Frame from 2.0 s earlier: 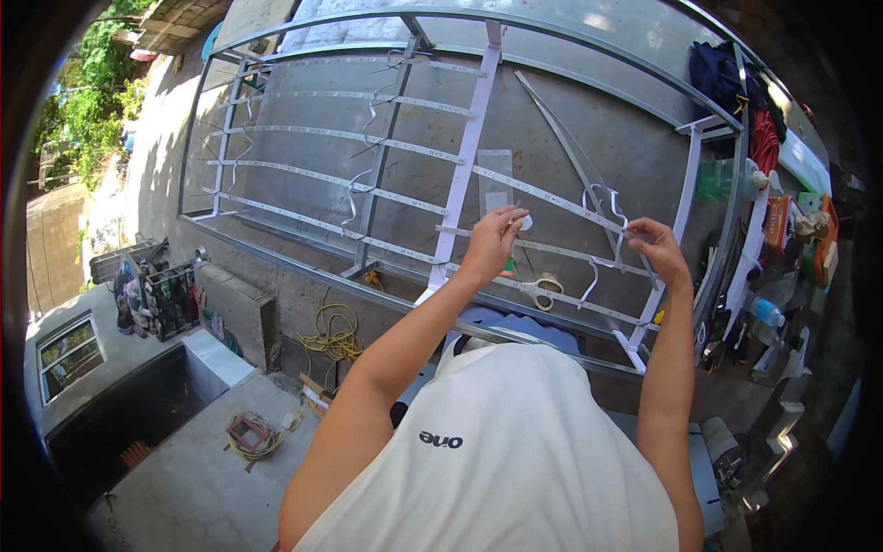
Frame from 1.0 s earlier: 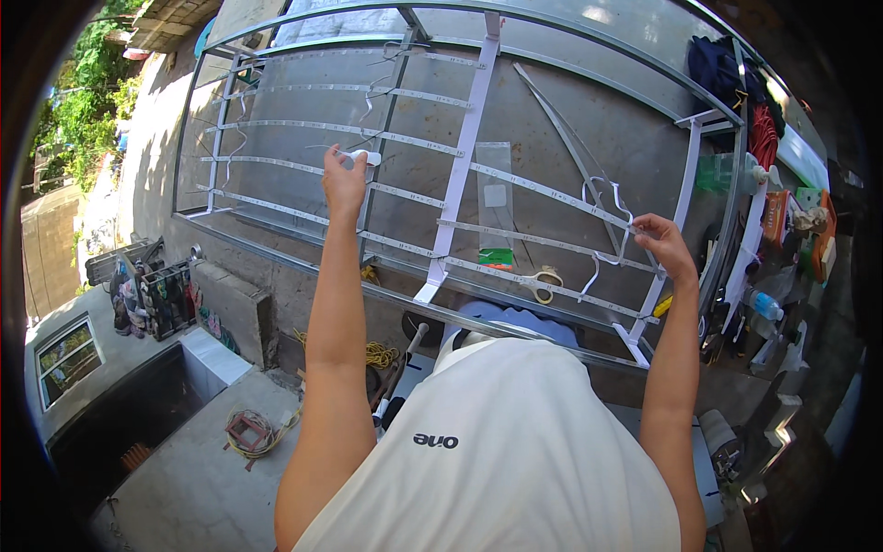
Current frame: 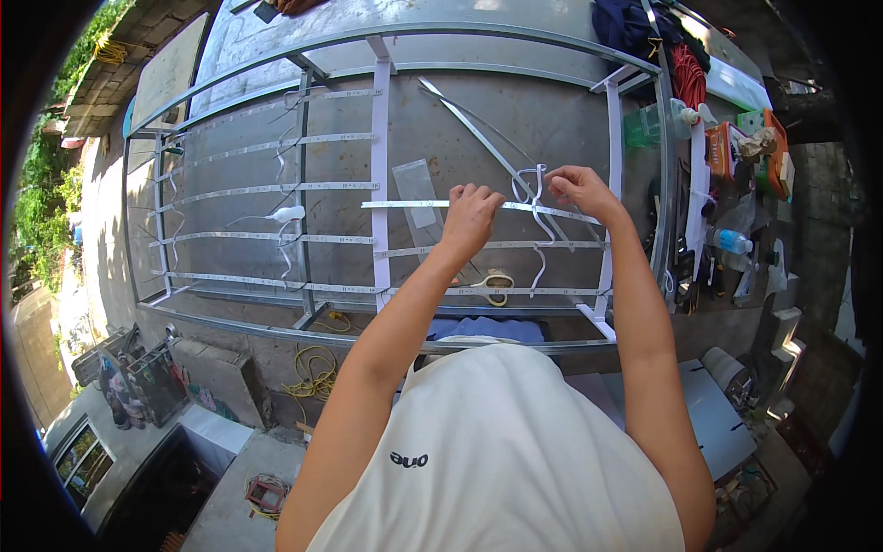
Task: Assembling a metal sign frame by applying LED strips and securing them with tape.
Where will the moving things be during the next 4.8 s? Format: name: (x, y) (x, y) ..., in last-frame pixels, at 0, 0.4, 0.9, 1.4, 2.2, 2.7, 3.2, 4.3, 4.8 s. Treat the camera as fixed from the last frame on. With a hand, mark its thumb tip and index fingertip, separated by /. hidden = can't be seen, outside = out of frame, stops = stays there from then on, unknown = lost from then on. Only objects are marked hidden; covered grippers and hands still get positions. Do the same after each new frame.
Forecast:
white LED strip: (494, 204) (491, 208) (483, 209) (484, 210) (492, 209) (493, 188) (492, 184) (507, 189) (507, 189)
white LED strip: (508, 166) (508, 166) (497, 161) (493, 161) (501, 114) (503, 90) (502, 82) stops
white LED strip: (517, 149) (517, 149) (517, 149) (517, 149) (517, 149) (517, 149) (517, 149) (528, 121) (514, 125)
left hand: (491, 209)/(502, 200) (490, 215)/(504, 207) (492, 220)/(506, 210) (494, 219)/(508, 212) (494, 215)/(510, 207) (497, 196)/(512, 184) (493, 196)/(507, 179) (530, 120)/(531, 120) (521, 127)/(522, 126)
right hand: (551, 187)/(543, 187) (543, 180)/(540, 176) (520, 191)/(532, 182) (525, 181)/(528, 174) (585, 152)/(584, 141) (565, 116)/(555, 104) (562, 109)/(547, 101) (561, 105)/(552, 105) (557, 103)/(550, 100)

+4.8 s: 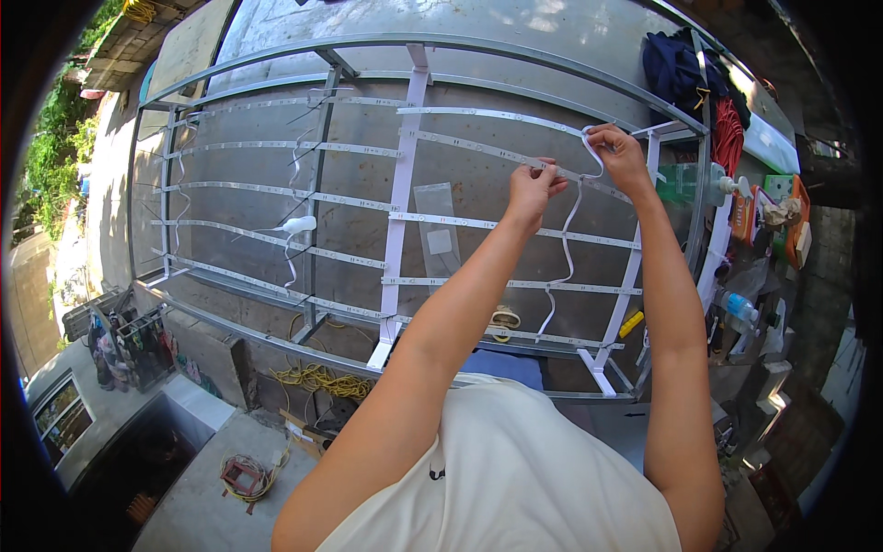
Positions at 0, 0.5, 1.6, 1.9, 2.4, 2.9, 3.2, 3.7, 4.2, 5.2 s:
left hand: (552, 165)/(552, 162) (537, 172)/(533, 173) (438, 288)/(438, 266) (435, 279)/(442, 264) (437, 269)/(447, 260) (415, 264)/(413, 242) (383, 262)/(374, 244) (384, 267)/(375, 252) (381, 266)/(375, 252) (383, 256)/(374, 252)
right hand: (593, 145)/(586, 141) (596, 145)/(584, 140) (625, 295)/(625, 282) (628, 296)/(631, 280) (630, 300)/(632, 289) stops

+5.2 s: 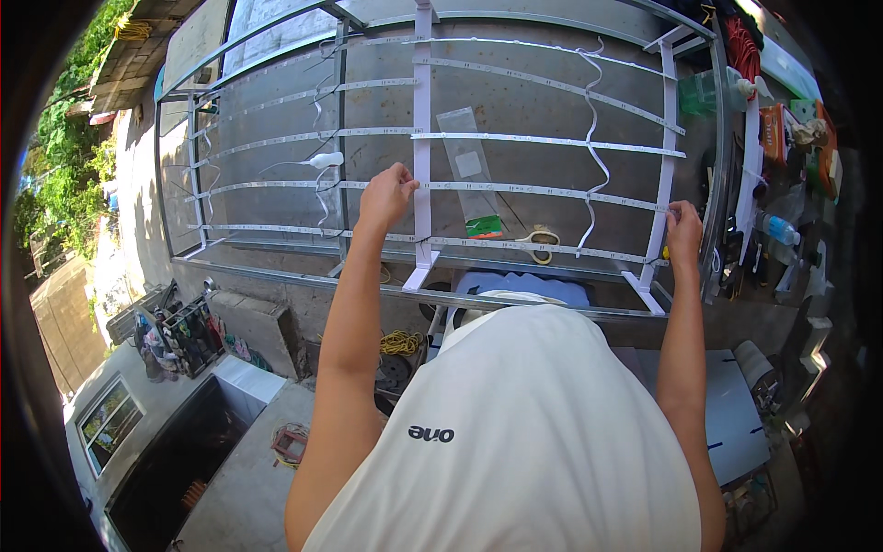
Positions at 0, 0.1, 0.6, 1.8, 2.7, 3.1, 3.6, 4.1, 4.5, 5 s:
right hand: (671, 213)/(674, 207) (672, 213)/(675, 206) (670, 212)/(673, 206) (667, 217)/(669, 204) (675, 217)/(677, 196) (655, 209)/(654, 192) (564, 258)/(560, 246) (554, 259)/(551, 250) (525, 233)/(524, 229) (515, 213)/(519, 208)

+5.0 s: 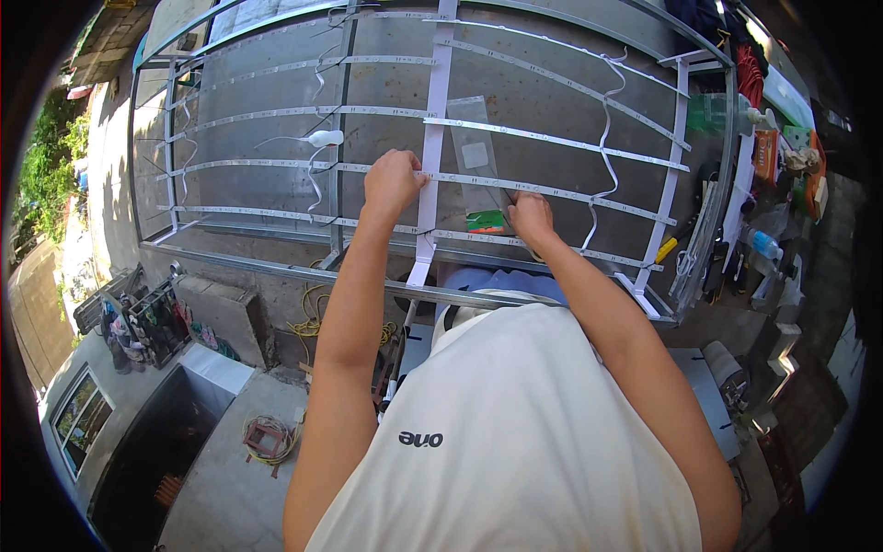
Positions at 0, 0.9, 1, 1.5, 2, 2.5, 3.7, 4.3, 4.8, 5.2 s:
black zip tie: (510, 200) hidden hidden hidden hidden (515, 216) (517, 359) (526, 378) (533, 392) (528, 394)
left hand: (425, 180)/(414, 171) (418, 186)/(403, 156) (415, 187)/(399, 159) (399, 201)/(390, 186) (395, 209)/(388, 198) (431, 219)/(425, 208) (517, 346)/(517, 344) (460, 331)/(458, 332) (511, 391)/(510, 385) (524, 395)/(522, 390)
right hand: (512, 208)/(515, 203) (511, 200)/(517, 194) (511, 199)/(517, 194) (514, 197)/(518, 191) (511, 198)/(516, 193) (546, 229)/(543, 226) (518, 381)/(522, 377) (450, 380)/(453, 369) (524, 403)/(522, 397) (539, 395)/(540, 392)

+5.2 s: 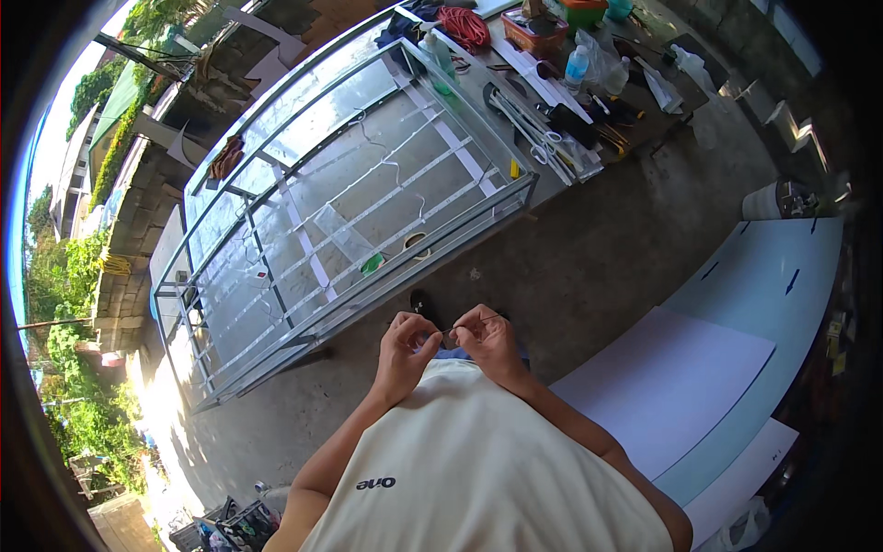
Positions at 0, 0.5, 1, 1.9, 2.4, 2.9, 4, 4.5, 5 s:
black zip tie: (446, 335) (370, 260) (330, 219) (302, 266) (301, 271) (327, 261) (346, 263) (338, 261) (328, 259)
left hand: (439, 337)/(432, 333) (358, 276)/(358, 277) (317, 251)/(319, 256) (303, 257)/(317, 258) (300, 261)/(316, 261) (306, 269)/(315, 268) (330, 266)/(334, 264) (322, 257)/(322, 256) (325, 256)/(324, 251)
right hand: (457, 329)/(457, 326) (392, 250)/(390, 248) (323, 239)/(325, 240) (317, 260)/(320, 261) (319, 266)/(320, 266) (348, 258)/(352, 259) (361, 267)/(365, 267) (352, 266)/(357, 266) (334, 257)/(333, 254)

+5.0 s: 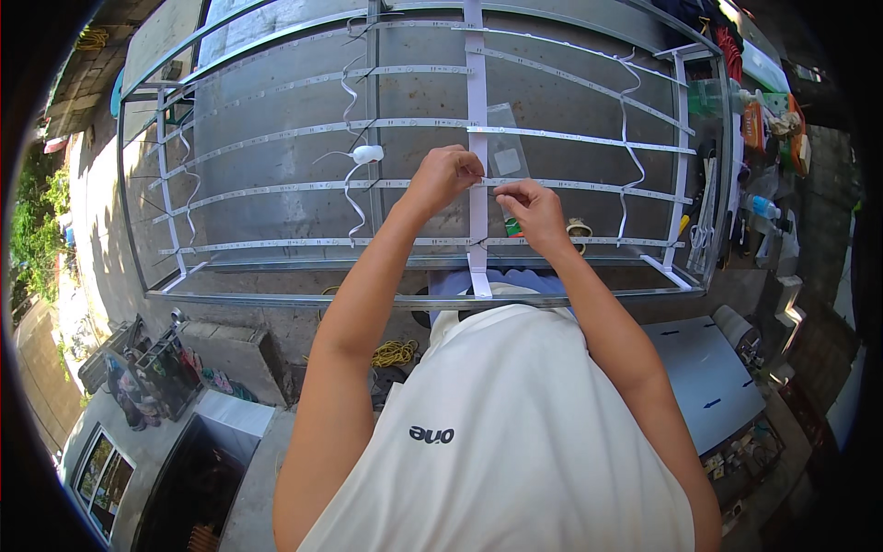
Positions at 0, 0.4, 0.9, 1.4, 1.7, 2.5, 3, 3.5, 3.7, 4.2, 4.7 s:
black zip tie: (484, 189) (486, 180) (486, 179) (487, 178) (488, 177) (493, 182) (494, 185) (498, 188) (499, 188) (501, 194) (491, 185)
left hand: (476, 178)/(479, 170) (478, 179)/(481, 172) (480, 179)/(481, 174) (481, 179)/(484, 175) (483, 179)/(485, 174) (489, 186)/(493, 179) (490, 187)/(495, 180) (492, 190)/(496, 184) (494, 193)/(497, 185) (487, 186)/(492, 182) (482, 185)/(490, 180)
right hand: (500, 199)/(497, 191) (493, 188)/(491, 181) (495, 187)/(493, 179) (495, 186)/(493, 179) (493, 184)/(494, 178) (500, 189)/(504, 184) (500, 190)/(504, 186) (504, 192)/(507, 190) (504, 192)/(509, 191) (509, 203)/(514, 200) (497, 189)/(500, 183)

